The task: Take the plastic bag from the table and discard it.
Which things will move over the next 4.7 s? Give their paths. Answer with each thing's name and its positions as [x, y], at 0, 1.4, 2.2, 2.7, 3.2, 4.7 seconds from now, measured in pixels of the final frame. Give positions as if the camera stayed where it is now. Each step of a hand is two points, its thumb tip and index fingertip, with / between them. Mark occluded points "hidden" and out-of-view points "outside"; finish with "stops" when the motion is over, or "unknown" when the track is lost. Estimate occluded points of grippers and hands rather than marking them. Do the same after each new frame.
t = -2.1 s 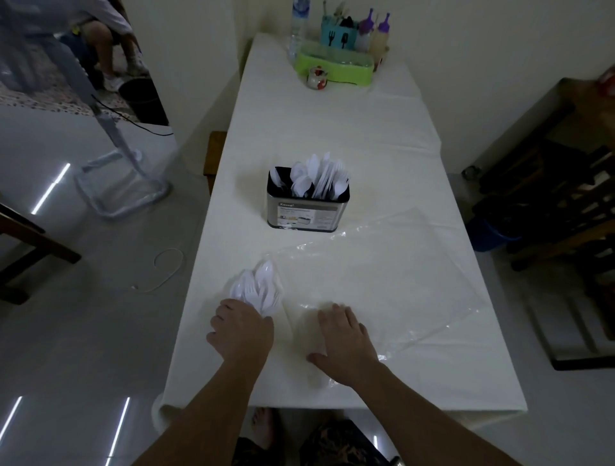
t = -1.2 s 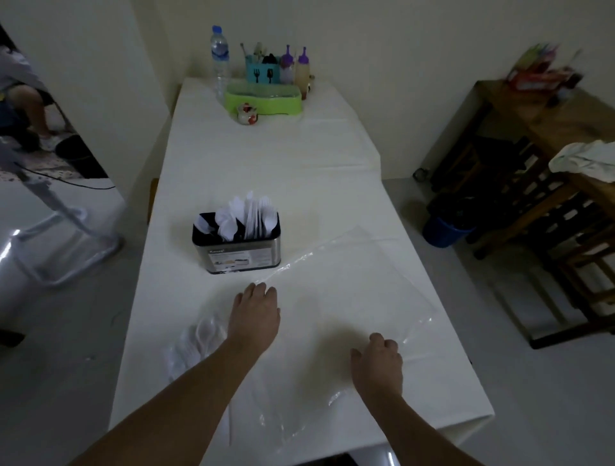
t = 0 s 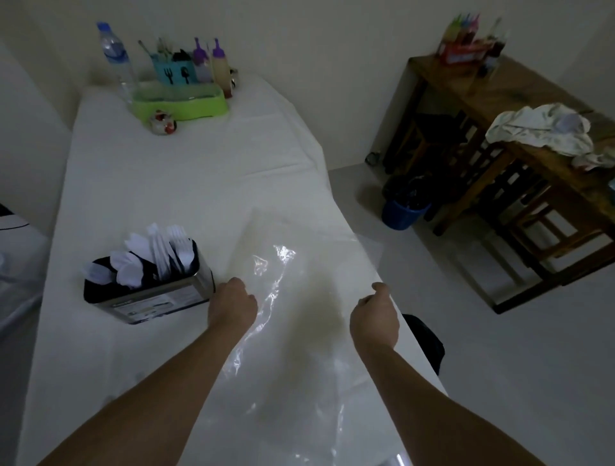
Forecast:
clear plastic bag: [300, 327] [295, 256] stops
bunch of white plastic forks: hidden hidden hidden [118, 460] [124, 455] outside
left hand: [247, 294]/[242, 289] [240, 288]/[233, 277] outside outside outside outside
right hand: [371, 301]/[377, 284] [282, 275]/[283, 260] outside/[165, 442] outside outside outside

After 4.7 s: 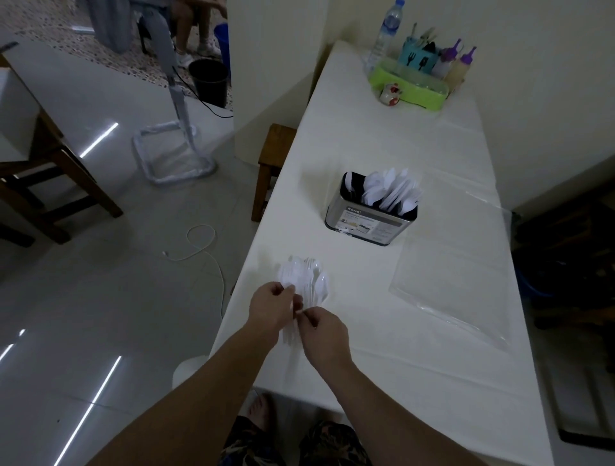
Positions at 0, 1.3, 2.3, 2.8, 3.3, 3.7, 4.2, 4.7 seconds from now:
bunch of white plastic forks: [290, 293] [266, 297] [267, 298] [257, 299] stops
bunch of white plastic spoons: [307, 290] [307, 290] [307, 290] [307, 290] [307, 290] [300, 292] [296, 296] [301, 292]
left hand: [284, 286]/[292, 294] [266, 296]/[272, 299] [270, 297]/[277, 301] [260, 301]/[266, 304] stops
right hand: [306, 314]/[303, 325] [335, 320]/[335, 329] [285, 316]/[286, 318] [307, 328]/[307, 313] [311, 329]/[306, 314] [297, 336]/[285, 322] [329, 335]/[329, 304] [299, 337]/[319, 304]

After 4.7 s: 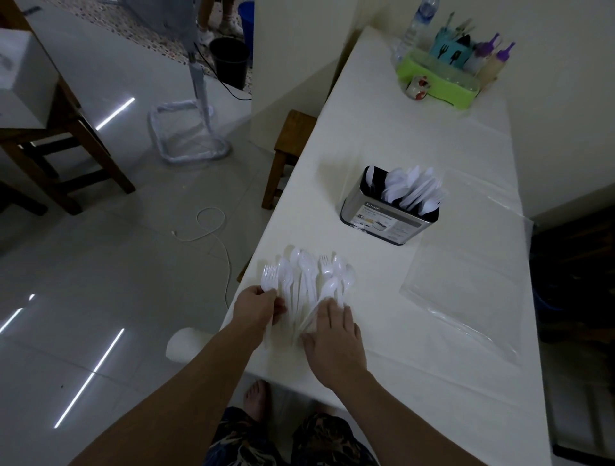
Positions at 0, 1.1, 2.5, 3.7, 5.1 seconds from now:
bunch of white plastic forks: [268, 289] [269, 289] [255, 275] [296, 273] [454, 212]
bunch of white plastic spoons: [313, 286] [326, 291] stops
left hand: [270, 294]/[277, 298] [271, 296]/[277, 299] [261, 281]/[262, 280] [300, 274]/[305, 271] [413, 227]/[414, 212]
right hand: [306, 331]/[328, 299] [336, 312]/[340, 315] [315, 329]/[321, 300] [313, 256]/[318, 241] [490, 197]/[482, 196]

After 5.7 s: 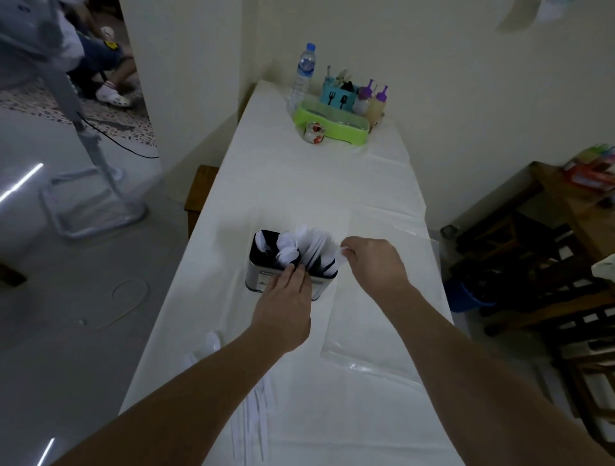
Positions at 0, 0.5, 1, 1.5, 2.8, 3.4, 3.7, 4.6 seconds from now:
bunch of white plastic spoons: [229, 375] [229, 375] [229, 375] [229, 375] [223, 377] [203, 378] [211, 378] [201, 380]
left hand: [303, 307]/[306, 268] [296, 308]/[306, 269] [211, 324]/[226, 303] [190, 407]/[197, 390] [222, 382]/[228, 379] [207, 376]/[214, 378] [216, 377]/[224, 381] [200, 382]/[211, 380]
right hand: [349, 250]/[345, 252] [335, 263]/[337, 248] [317, 294]/[322, 277] [258, 428]/[268, 435] [242, 412]/[248, 416] [251, 406]/[251, 416] [242, 402]/[235, 416] [255, 409]/[258, 410]

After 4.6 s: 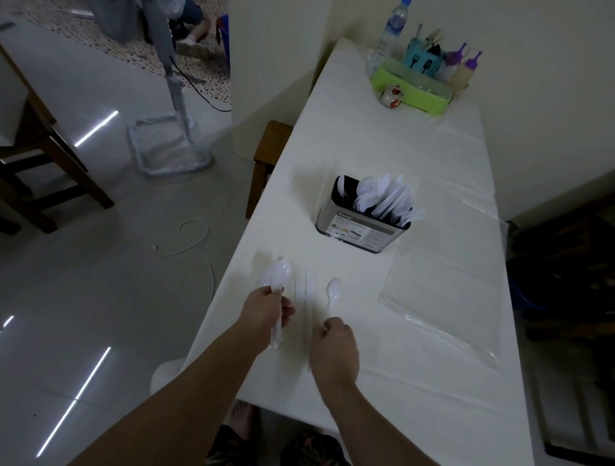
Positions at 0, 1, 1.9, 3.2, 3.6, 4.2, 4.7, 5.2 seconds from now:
bunch of white plastic spoons: [278, 293] [235, 296] [242, 296] [213, 302] [214, 308] [238, 305] [272, 308] [281, 303]
left hand: [278, 294]/[286, 295] [245, 301]/[253, 301] [256, 298]/[262, 302] [236, 305]/[238, 303] [237, 309]/[242, 308] [260, 305]/[264, 305] [285, 305]/[288, 300] [292, 301]/[294, 294]
right hand: [322, 326]/[322, 329] [282, 312]/[282, 319] [253, 327]/[252, 341] [284, 315]/[283, 333] [267, 327]/[272, 330] [266, 326]/[263, 333] [286, 318]/[290, 337] [293, 304]/[299, 331]

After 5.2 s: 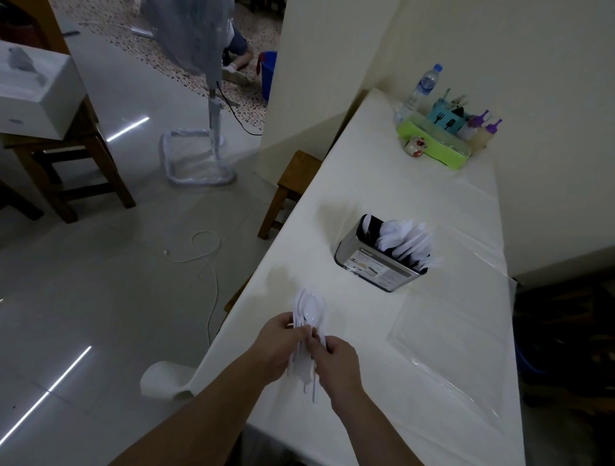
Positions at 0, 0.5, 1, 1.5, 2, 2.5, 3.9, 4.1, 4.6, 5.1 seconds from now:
bunch of white plastic spoons: [306, 329] [301, 318] [304, 319] [317, 322] [343, 311] [367, 308] [397, 242] [401, 235] [409, 213] [388, 212]
left hand: [307, 328]/[309, 321] [304, 322]/[306, 316] [310, 322]/[312, 318] [323, 323]/[324, 335] [350, 311]/[352, 320] [380, 308]/[380, 316] [394, 252]/[386, 243] [397, 244]/[391, 228] [356, 255]/[353, 226] [358, 263]/[360, 232]
right hand: [310, 331]/[312, 359] [317, 336]/[322, 320] [306, 343]/[321, 313] [315, 344]/[324, 325] [351, 323]/[350, 313] [375, 292]/[388, 274] [392, 234]/[395, 232] [395, 225]/[397, 224] [421, 200]/[422, 198] [398, 196]/[408, 203]

